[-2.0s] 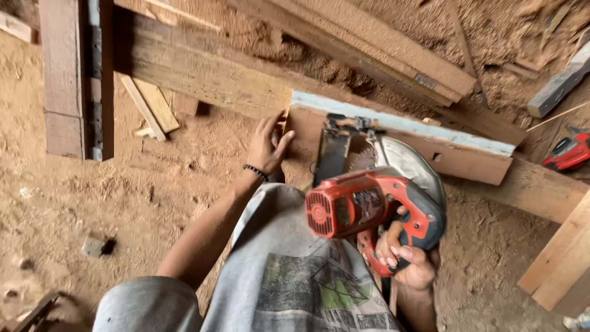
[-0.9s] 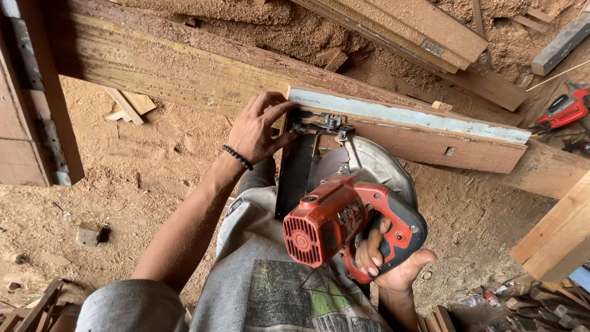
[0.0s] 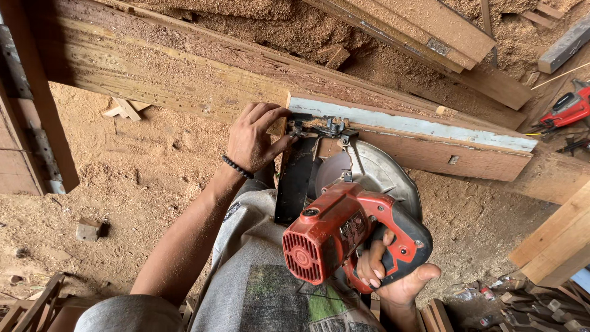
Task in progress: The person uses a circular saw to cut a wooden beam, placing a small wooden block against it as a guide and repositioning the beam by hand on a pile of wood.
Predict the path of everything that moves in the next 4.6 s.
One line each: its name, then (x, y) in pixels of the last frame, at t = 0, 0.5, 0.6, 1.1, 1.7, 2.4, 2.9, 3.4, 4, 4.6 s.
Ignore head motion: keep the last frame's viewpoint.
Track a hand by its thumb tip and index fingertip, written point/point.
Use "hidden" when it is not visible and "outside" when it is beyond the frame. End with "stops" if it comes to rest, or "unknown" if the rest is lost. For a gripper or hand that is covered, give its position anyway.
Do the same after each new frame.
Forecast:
red circular saw: (350, 219) (350, 219) (350, 218) (351, 214) (353, 209) (355, 201) (358, 194) (362, 189) (365, 179) (371, 169)
wooden block with pale blue painted edge: (408, 138) (410, 138) (411, 137) (412, 138) (415, 137) (419, 136) (420, 133) (423, 131) (429, 128) (448, 119)
left hand: (297, 139)/(291, 118) (298, 138)/(290, 119) (297, 137)/(290, 119) (299, 133)/(289, 121) (297, 129)/(290, 98) (297, 120)/(293, 103) (300, 113)/(290, 104) (300, 108)/(290, 105) (302, 99)/(290, 102) (306, 83)/(287, 104)
right hand: (439, 279)/(387, 251) (439, 279)/(387, 250) (440, 278)/(387, 249) (442, 274)/(389, 246) (444, 269)/(390, 241) (449, 261)/(393, 233) (454, 254)/(397, 227) (460, 247)/(401, 221) (465, 237)/(402, 206) (477, 229)/(414, 197)

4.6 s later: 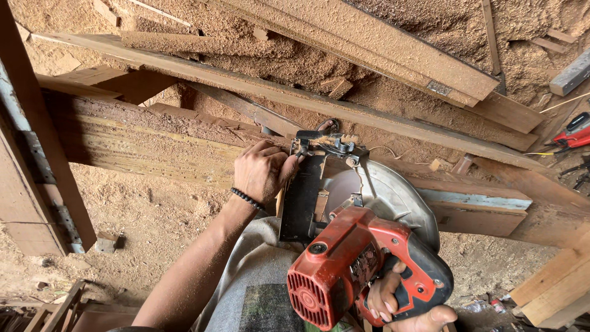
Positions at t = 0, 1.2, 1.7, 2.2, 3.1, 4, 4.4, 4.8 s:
red circular saw: (360, 244) (368, 227) (371, 260) (386, 312) outside outside outside outside
wooden block with pale blue painted edge: (433, 203) (452, 224) (446, 231) (435, 205) (421, 199) (407, 184) (396, 205) (407, 200)
left hand: (300, 159)/(283, 174) (304, 145)/(286, 167) (276, 203)/(284, 176) (279, 185)/(285, 163) (385, 235)/(385, 203) (370, 190)/(435, 199) (371, 225)/(413, 197) (301, 175)/(336, 143)
right hand: (452, 324)/(399, 277) (446, 294)/(402, 251) (419, 292)/(392, 302) outside outside outside outside outside

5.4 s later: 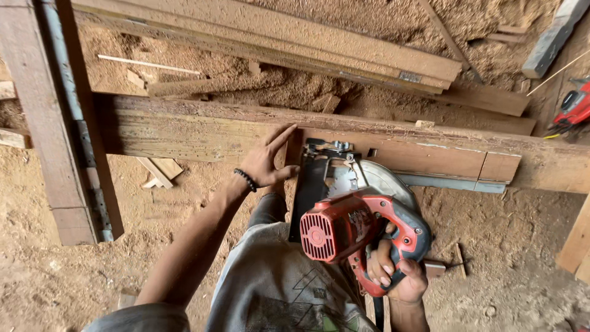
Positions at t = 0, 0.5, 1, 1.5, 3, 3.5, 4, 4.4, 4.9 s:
red circular saw: (360, 212) (350, 213) (348, 213) (348, 212) (351, 206) (352, 201) (353, 195) (354, 191) (357, 186)
wooden block with pale blue painted edge: (406, 159) (403, 154) (400, 154) (401, 153) (401, 150) (400, 148) (402, 146) (405, 144) (409, 144)
left hand: (298, 170)/(296, 128) (298, 155)/(296, 133) (298, 153)/(296, 133) (296, 153)/(295, 133) (296, 147)/(293, 133) (297, 142)/(292, 135) (298, 138)/(291, 138) (298, 135)/(291, 138) (296, 132)/(291, 139)
right hand: (405, 267)/(391, 242) (437, 260)/(380, 237) (426, 253)/(383, 242) (429, 252)/(384, 243) (432, 242)/(388, 235) (435, 236)/(389, 229) (439, 229)/(392, 224) (441, 224)/(394, 219) (443, 216)/(395, 212)

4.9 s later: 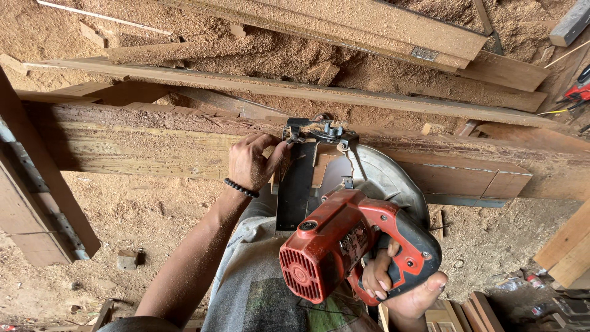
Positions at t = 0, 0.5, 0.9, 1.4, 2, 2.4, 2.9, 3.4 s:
red circular saw: (352, 228) (354, 223) (356, 216) (361, 211) (365, 182) (365, 187) (376, 215) (446, 287)
wooden block with pale blue painted edge: (415, 173) (418, 172) (426, 169) (443, 168) (460, 186) (447, 192) (433, 187) (395, 173)
left hand: (287, 147)/(281, 153) (288, 142)/(280, 152) (289, 137)/(278, 153) (295, 130)/(276, 152) (297, 105)/(276, 138) (281, 145)/(284, 144) (278, 162)/(282, 138) (305, 168)/(311, 138)
right hand: (444, 287)/(391, 263) (448, 281)/(394, 258) (452, 281)/(393, 243) (436, 248)/(401, 279) (459, 241)/(401, 219) (460, 221)/(396, 232) (427, 236)/(397, 250) outside/(457, 312)

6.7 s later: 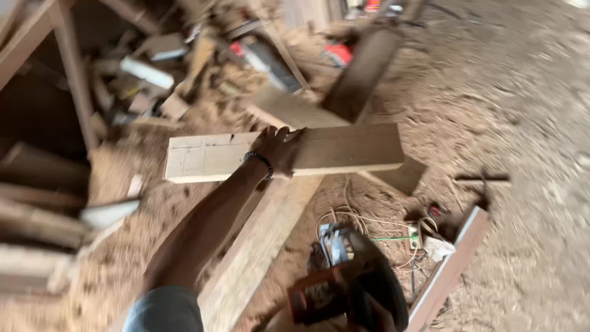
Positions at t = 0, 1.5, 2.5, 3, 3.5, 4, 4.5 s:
red circular saw: (348, 281) outside outside outside outside stops
plain pale wooden block: (286, 153) outside outside outside outside outside outside
left hand: (292, 182)/(306, 132) outside outside outside outside stops
right hand: (348, 329)/(364, 293) outside outside outside outside outside outside

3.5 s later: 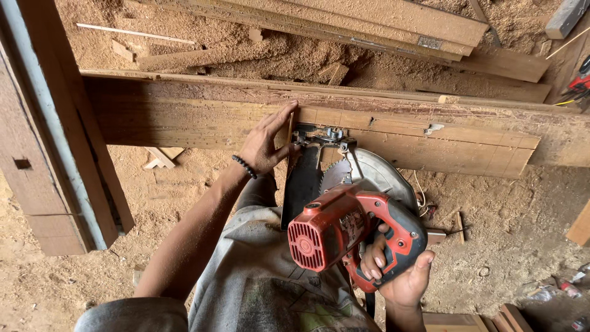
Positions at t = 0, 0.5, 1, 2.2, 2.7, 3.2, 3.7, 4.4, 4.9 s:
red circular saw: (352, 214) (353, 213) (353, 212) (354, 209) (354, 204) (356, 200) (357, 195) (359, 187) (360, 181)
plain pale wooden block: (417, 145) (417, 142) (418, 141) (420, 139) stops
left hand: (297, 150)/(295, 110) (298, 148)/(295, 110) (297, 148)/(296, 111) (299, 144)/(295, 112) (299, 138)/(296, 112) (300, 135)/(296, 114) (301, 127)/(296, 115) (300, 120)/(293, 118) (301, 117)/(290, 121)
right hand: (431, 263)/(381, 237) (429, 258)/(386, 244) (430, 258)/(386, 245) (432, 254)/(388, 240) (435, 249)/(389, 235) (437, 244)/(390, 232) (441, 238)/(392, 226) (447, 229)/(397, 217) (448, 222)/(400, 211)

